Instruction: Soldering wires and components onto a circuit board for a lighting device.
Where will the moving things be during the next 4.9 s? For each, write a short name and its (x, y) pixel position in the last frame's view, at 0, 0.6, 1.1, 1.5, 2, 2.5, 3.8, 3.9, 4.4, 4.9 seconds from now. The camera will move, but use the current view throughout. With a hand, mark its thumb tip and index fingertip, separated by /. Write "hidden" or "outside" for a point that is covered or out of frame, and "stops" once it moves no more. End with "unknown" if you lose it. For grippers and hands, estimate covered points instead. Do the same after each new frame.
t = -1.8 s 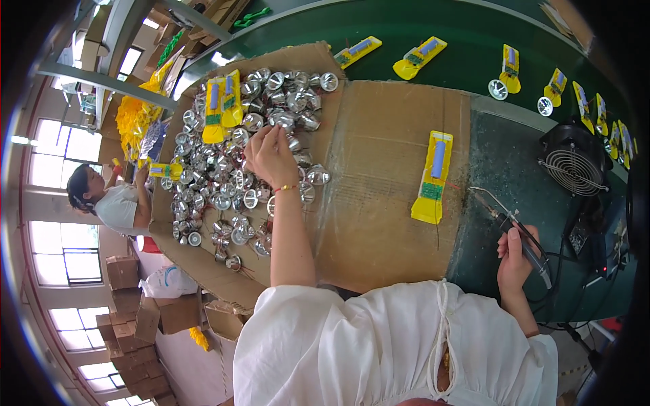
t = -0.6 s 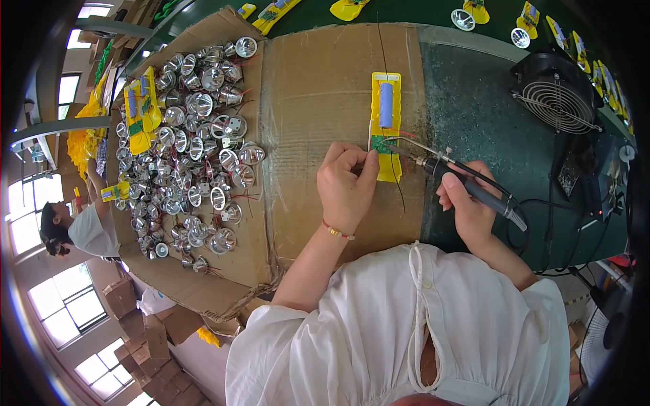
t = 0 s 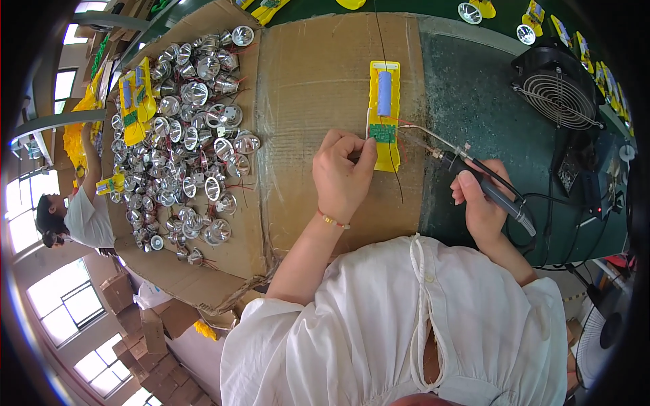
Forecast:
soldering iron with solder feeder: (482, 185) (477, 190) (472, 189) (483, 192) (490, 189) (506, 194) (503, 201) (485, 190) (474, 198) (491, 197)
yellow flashlight housing with battery and board: (383, 116) (383, 116) (383, 116) (383, 116) (383, 116) (431, 49) (493, 9) stops
silver reflector cup with wires: hidden hidden hidden hidden hidden (424, 99) (457, 9) stops
silver reflector cup with wires: hidden hidden hidden hidden hidden hidden (325, 150) (350, 172) (358, 180) (367, 187)
left hand: (370, 140)/(366, 145) (376, 151)/(373, 149) (375, 152)/(373, 150) (375, 152)/(372, 150) (372, 151)/(370, 150) (397, 76)/(392, 77) (315, 117)/(313, 105) (351, 146)/(349, 142) (378, 154)/(374, 155) (379, 153)/(373, 154)
right hand: (462, 174)/(467, 164) (451, 178)/(457, 171) (449, 174)/(453, 169) (458, 177)/(464, 169) (471, 176)/(475, 167) (487, 177)/(490, 172) (481, 184)/(486, 175) (460, 182)/(468, 172) (448, 184)/(456, 177) (465, 180)/(468, 174)

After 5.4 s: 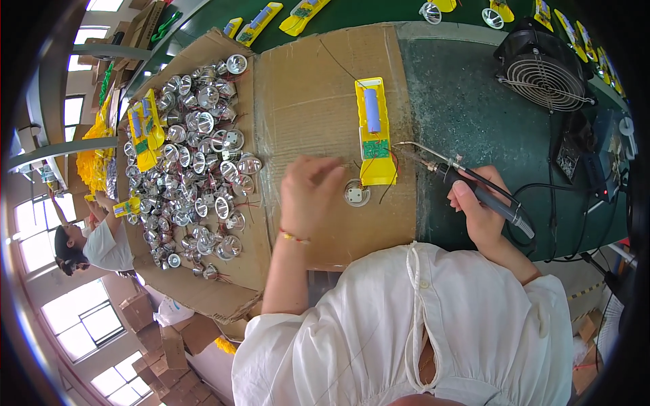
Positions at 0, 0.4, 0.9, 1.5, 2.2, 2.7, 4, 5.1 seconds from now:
soldering iron with solder feeder: (485, 198) (481, 198) (465, 190) (473, 189) (464, 188) (484, 187) (485, 173) (495, 187)
yellow flashlight housing with battery and board: (303, 15) (303, 15) (303, 15) (303, 15) (303, 15) (303, 15) (345, 83) (345, 142)
silver reflector cup with wires: (356, 193) (352, 180) (368, 203) (369, 204) (369, 203) (366, 203) (420, 14) (420, 14)
left hand: (336, 170)/(336, 161) (346, 157)/(349, 156) (368, 161)/(364, 164) (369, 159)/(364, 164) (370, 159)/(364, 164) (366, 159)/(359, 164) (330, 104)/(319, 73) (286, 116)/(277, 110)
right hand: (456, 182)/(462, 175) (451, 185)/(457, 176) (435, 178)/(442, 173) (444, 176)/(449, 169) (435, 178)/(441, 170) (457, 175)/(461, 167) (468, 161)/(468, 157) (474, 169)/(476, 163)

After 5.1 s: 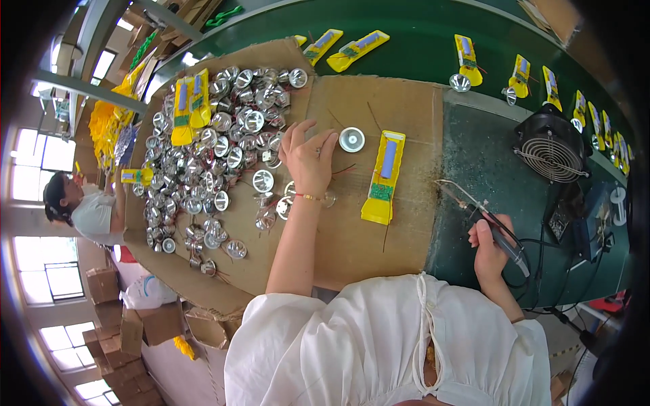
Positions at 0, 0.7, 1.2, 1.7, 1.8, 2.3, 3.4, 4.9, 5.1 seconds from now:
soldering iron with solder feeder: (498, 236) (489, 236) (461, 231) (458, 237) (457, 237) (452, 233) (466, 239) (476, 235) (486, 237)
left hand: (336, 138)/(328, 131) (356, 116)/(353, 118) (363, 202)/(363, 191) (375, 201)/(370, 201) (375, 201)/(370, 200) (373, 199)/(368, 202) (372, 202)/(366, 194) (375, 200)/(372, 200) (369, 203)/(363, 202)
right hand: (483, 220)/(486, 216) (470, 219)/(473, 216) (439, 221)/(445, 216) (433, 226)/(442, 220) (432, 226)/(441, 219) (429, 223)/(435, 217) (445, 227)/(450, 221) (453, 222)/(457, 217) (467, 223)/(471, 219)

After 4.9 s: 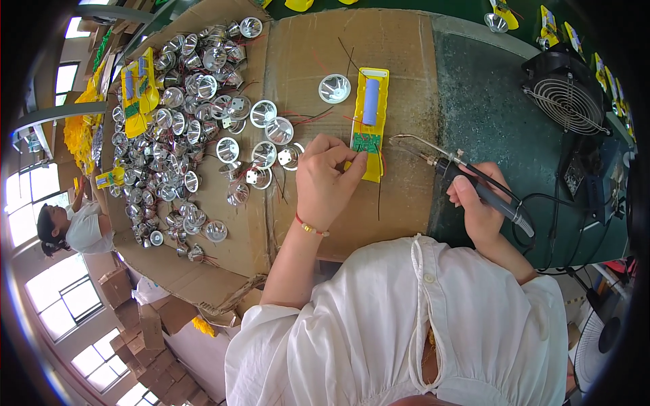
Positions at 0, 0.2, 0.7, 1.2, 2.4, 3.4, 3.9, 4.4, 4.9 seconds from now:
soldering iron with solder feeder: (485, 193) (497, 194) (513, 195) (517, 188) (489, 192) (505, 188) (501, 190) (497, 192) (482, 179)
yellow flashlight housing with battery and board: (369, 124) (369, 123) (507, 10) stops
yellow flashlight housing with battery and board: outside outside outside (406, 89) (395, 109) stops
silver reflector cup with wires: (334, 88) (334, 88) (334, 88) (334, 88) (375, 180) (373, 177) (372, 178) (378, 182) (378, 183)
left hand: (361, 155)/(357, 155) (354, 160)/(346, 159) outside (390, 123)/(364, 93) (383, 144)/(378, 143) (388, 139)/(378, 140) (363, 135)/(347, 125) (388, 146)/(382, 149) (389, 139)/(384, 148)
right hand: (457, 177)/(462, 171) (474, 177)/(478, 172) (491, 174)/(495, 172) (497, 168)/(499, 165) (459, 177)/(469, 171) (476, 166)/(479, 162) unknown

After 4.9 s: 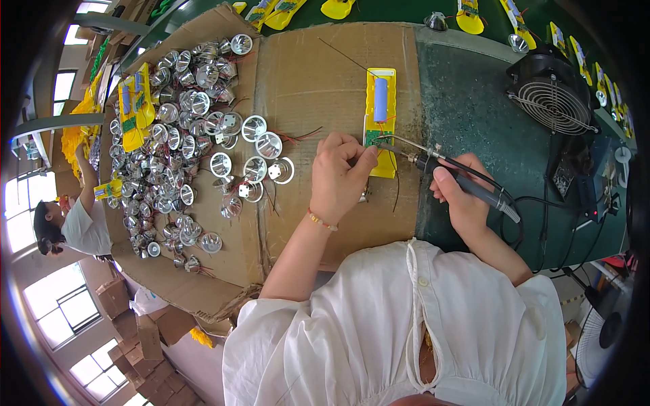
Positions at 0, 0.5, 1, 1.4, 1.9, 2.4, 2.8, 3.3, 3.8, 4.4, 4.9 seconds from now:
soldering iron with solder feeder: (466, 185) (483, 191) (508, 194) (502, 193) (506, 183) (504, 178) (508, 183) (475, 192) (466, 185) (475, 192) (474, 197)
yellow flashlight housing with battery and board: (380, 122) (380, 122) (386, 117) (460, 3) stops
yellow flashlight housing with battery and board: (338, 7) (338, 7) (338, 7) outside (377, 93) (380, 124) stops
silver reflector cup with wires: (364, 193) (364, 190) (383, 188) (459, 24) stops
silver reflector cup with wires: (268, 145) (268, 145) (268, 145) (268, 145) (268, 145) (296, 162) (321, 176) (353, 197) stops
left hand: (374, 150)/(370, 159) (371, 148)/(367, 157) (360, 151)/(355, 153) outside (380, 122)/(377, 92) (300, 121)/(298, 115) (352, 148)/(347, 150) (363, 149)/(357, 152) unknown
right hand: (437, 169)/(442, 166) (456, 171)/(459, 167) (487, 173)/(487, 170) (482, 171)/(484, 170) (486, 159)/(485, 159) (483, 151)/(482, 155) (485, 160)/(484, 160) (441, 174)/(446, 168) (435, 166)/(439, 164) (448, 173)/(451, 169) (445, 178)/(449, 175)

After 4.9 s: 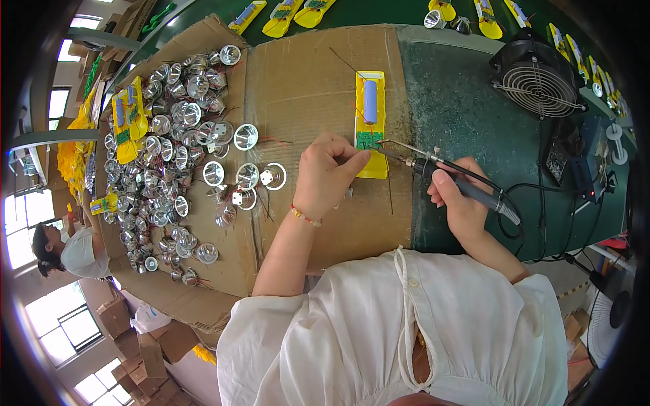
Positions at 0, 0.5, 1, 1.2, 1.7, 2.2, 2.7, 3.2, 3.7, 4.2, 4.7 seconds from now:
soldering iron with solder feeder: (468, 188) (482, 188) (504, 189) (505, 191) (510, 187) (475, 201) (452, 187) (464, 190) (456, 194) (478, 199) (494, 191)
yellow flashlight housing with battery and board: (314, 10) (314, 10) outside outside (359, 128) (359, 128) (359, 128) (359, 128) (359, 128) (359, 128) (368, 82)
silver reflector cup with wires: (348, 192) (352, 188) (385, 17) stops
silver reflector cup with wires: (246, 137) (246, 137) (246, 137) (246, 137) (246, 137) (335, 202) (344, 197) (344, 197) (349, 202) (348, 202) (362, 155)
left hand: (365, 154)/(357, 157) (359, 149)/(354, 155) (351, 14)/(331, 12) (325, 28)/(317, 29) (299, 151)/(289, 146) (332, 158)/(330, 160) (350, 155)/(345, 160) (349, 154)/(345, 161) (358, 161)/(351, 165) (356, 160)/(349, 164) (354, 107)/(349, 115)
right hand: (438, 172)/(441, 169) (455, 169)/(456, 166) (482, 166)/(482, 167) (482, 167)/(483, 168) (487, 162)/(486, 161) (445, 186)/(450, 179) (416, 171)/(423, 170) (433, 174)/(437, 170) (426, 178)/(431, 176) (449, 177)/(450, 173) (466, 170)/(469, 170)

